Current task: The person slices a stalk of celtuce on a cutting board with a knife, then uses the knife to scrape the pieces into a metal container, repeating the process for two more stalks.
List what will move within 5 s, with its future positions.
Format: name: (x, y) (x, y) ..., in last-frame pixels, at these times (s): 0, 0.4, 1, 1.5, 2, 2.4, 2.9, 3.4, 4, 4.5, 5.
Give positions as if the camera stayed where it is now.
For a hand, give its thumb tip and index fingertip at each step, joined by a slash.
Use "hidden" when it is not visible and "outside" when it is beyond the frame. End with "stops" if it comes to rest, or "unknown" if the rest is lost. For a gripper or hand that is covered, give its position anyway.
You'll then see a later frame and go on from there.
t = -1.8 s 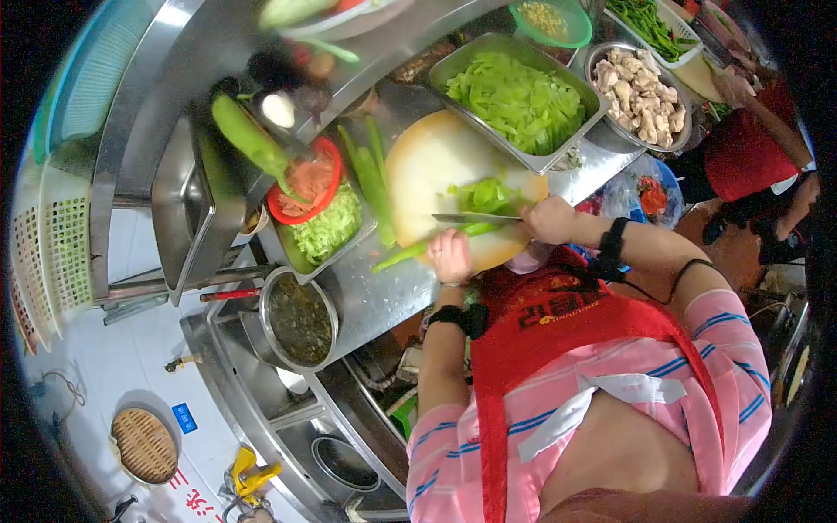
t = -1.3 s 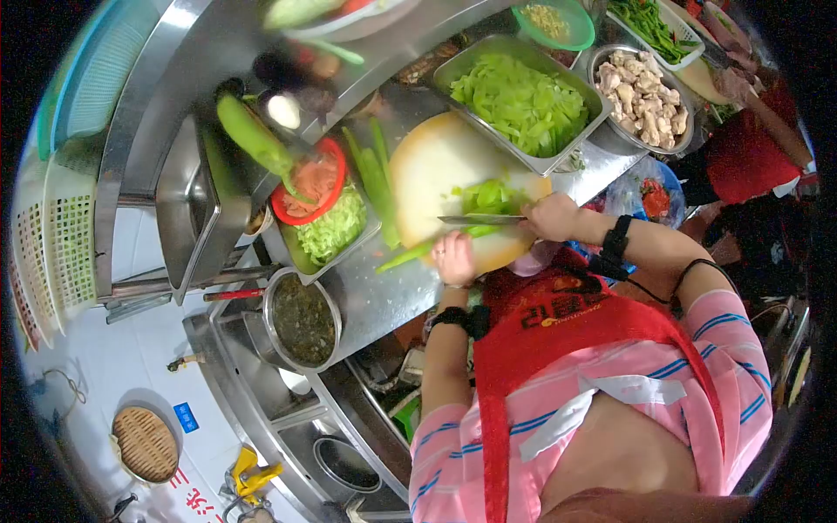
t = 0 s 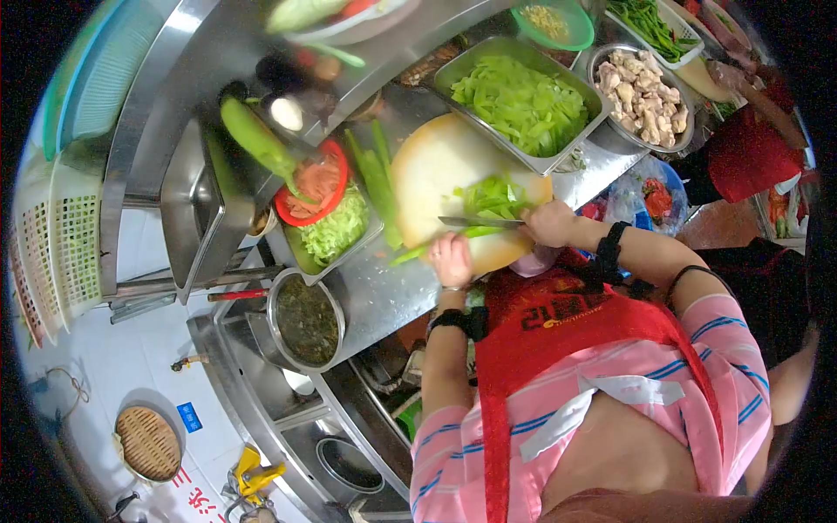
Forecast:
peeled celtuce stalk: (445, 243) (444, 245) (441, 246) (445, 245) (450, 244) (449, 245) (447, 244) (444, 245) (441, 246) (468, 238) (465, 236)
left hand: (465, 242)/(461, 236) (465, 241)/(461, 237) (466, 241)/(460, 239) (459, 245)/(451, 234) (461, 244)/(457, 238) (461, 245)/(458, 240) (461, 248)/(459, 243) (459, 247)/(456, 242) (460, 245)/(454, 242) (437, 235)/(434, 230) (442, 240)/(437, 238)

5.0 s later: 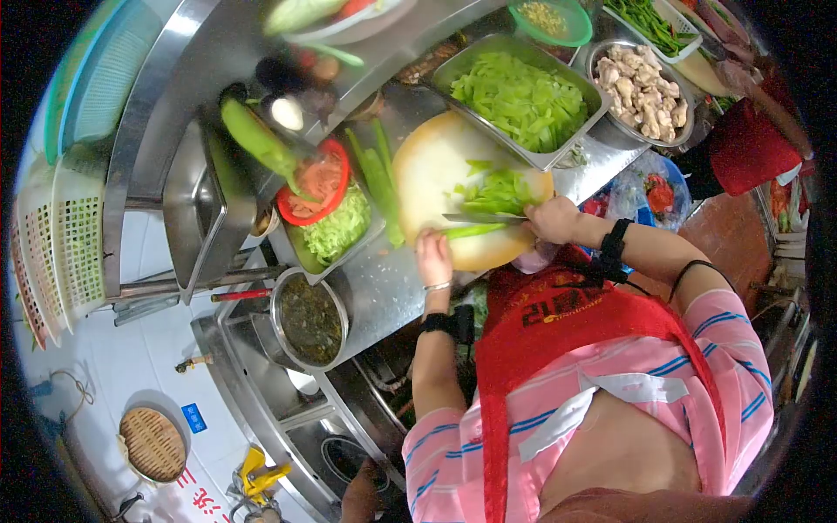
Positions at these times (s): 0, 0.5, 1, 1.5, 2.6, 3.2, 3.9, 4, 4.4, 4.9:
steel cleaver: (487, 218) (487, 219) (486, 218) (481, 223) (473, 225) stops
right hand: (528, 227)/(538, 215) (530, 229)/(539, 218) (533, 227)/(541, 215) (533, 227)/(535, 218) (523, 233)/(527, 223) (523, 232)/(524, 224) (515, 236)/(526, 225) stops

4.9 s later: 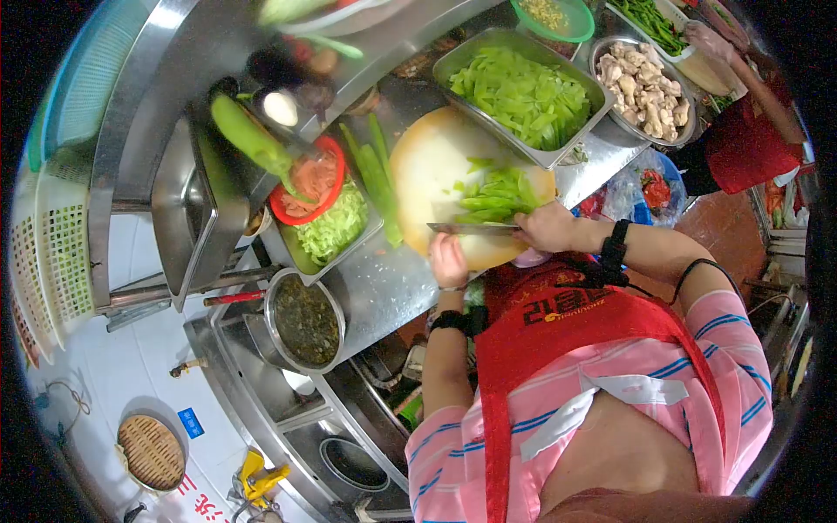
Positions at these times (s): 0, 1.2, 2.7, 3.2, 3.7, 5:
steel cleaver: (473, 229) (532, 207) (620, 81) (530, 188) (509, 198) (573, 207)
pile of celtuce slices: (497, 195) (501, 186) (497, 165) (486, 188) (476, 204) (484, 199)
left hand: (456, 241)/(451, 236) (494, 206)/(493, 201) (484, 101)/(468, 91) (488, 208)/(471, 188) (497, 224)/(461, 199) (462, 201)/(451, 186)
right hand: (519, 239)/(528, 227) (570, 226)/(565, 204) (669, 129)/(665, 108) (586, 222)/(582, 203) (554, 226)/(547, 213) (621, 239)/(615, 222)

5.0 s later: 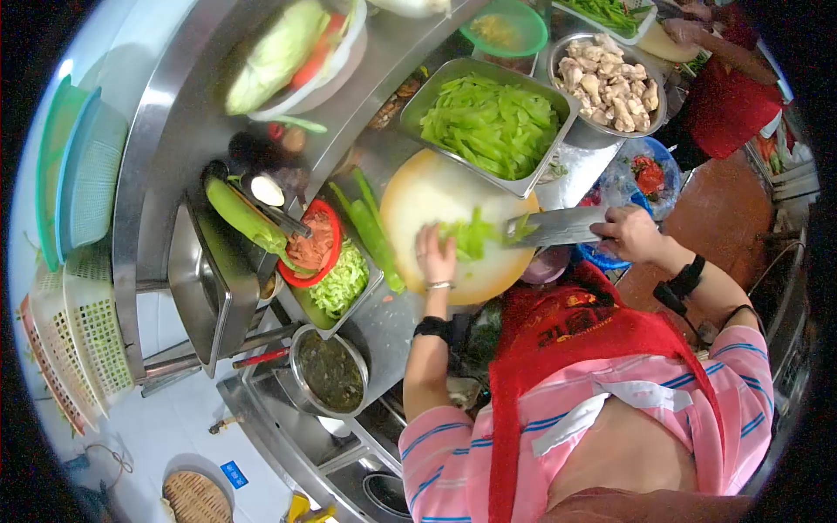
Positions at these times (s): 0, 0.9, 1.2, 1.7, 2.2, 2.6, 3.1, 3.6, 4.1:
steel cleaver: (555, 228) (566, 149) (595, 142) (534, 219) (516, 214) (510, 206) (509, 205) (507, 202) (506, 232)
pile of celtuce slices: (471, 235) (500, 124) hidden hidden hidden hidden hidden hidden hidden
long peeled celtuce stalk: (375, 242) (375, 242) (375, 242) (375, 242) (375, 242) (375, 241) (415, 236) (473, 261) (440, 279)
short peeled celtuce stalk: hidden hidden hidden hidden hidden (348, 207) (366, 204) stops
left hand: (453, 240)/(440, 227) (500, 127)/(490, 115) (425, 169)/(423, 167) (457, 250)/(446, 241) (439, 199)/(428, 195) (404, 271)/(382, 270) (470, 261)/(463, 234) (492, 267)/(491, 240) (425, 300)/(416, 283)
right hand: (607, 247)/(599, 232) (623, 188)/(615, 165) (659, 197)/(656, 171) (598, 245)/(591, 232) (564, 235)/(567, 229) (556, 230)/(561, 223) stops

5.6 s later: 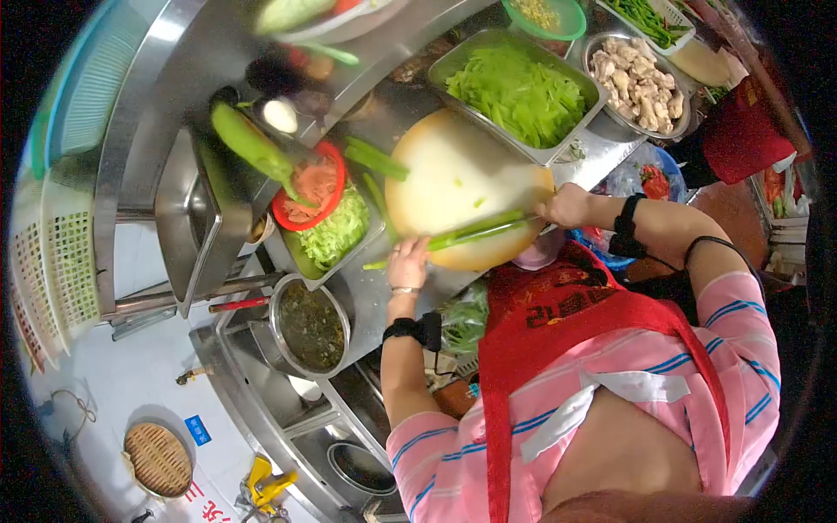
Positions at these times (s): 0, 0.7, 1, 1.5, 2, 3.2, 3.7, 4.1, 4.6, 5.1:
steel cleaver: (497, 228) (530, 194) (524, 206) (521, 204) (516, 200) (509, 204) (503, 210) (505, 207) (496, 213) (491, 214)
long peeled celtuce stalk: (451, 239) (448, 243) (453, 245) (448, 246) (446, 246) (446, 246) (443, 248) (442, 248) (439, 249) (436, 251)
left hand: (425, 254)/(426, 238) (481, 241)/(467, 223) (486, 238)/(475, 224) (480, 235)/(468, 224) (481, 234)/(468, 224) (480, 234)/(469, 229) stops
right hand: (553, 213)/(540, 205) (578, 213)/(582, 205) (570, 218)/(572, 208) (576, 218)/(571, 205) (565, 215)/(570, 203) (566, 213)/(567, 206) (555, 216)/(556, 207) (558, 214)/(559, 205) (539, 216)/(548, 205) (539, 220)/(548, 210)

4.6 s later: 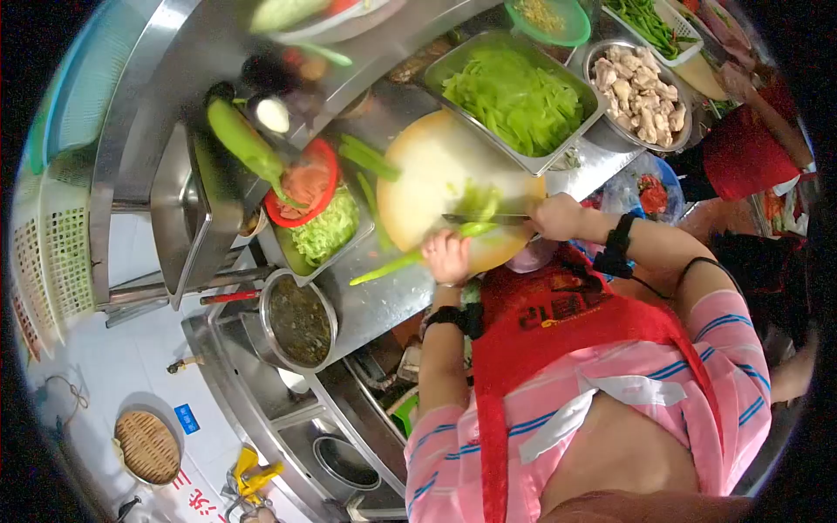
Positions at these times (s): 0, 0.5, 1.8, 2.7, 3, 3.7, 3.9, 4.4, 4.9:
left hand: (467, 238)/(457, 233) (464, 240)/(453, 234) (463, 239)/(456, 232) (457, 240)/(454, 234) (457, 240)/(454, 235) (446, 240)/(435, 232) (465, 240)/(457, 230) (457, 241)/(455, 234) (457, 241)/(455, 234)

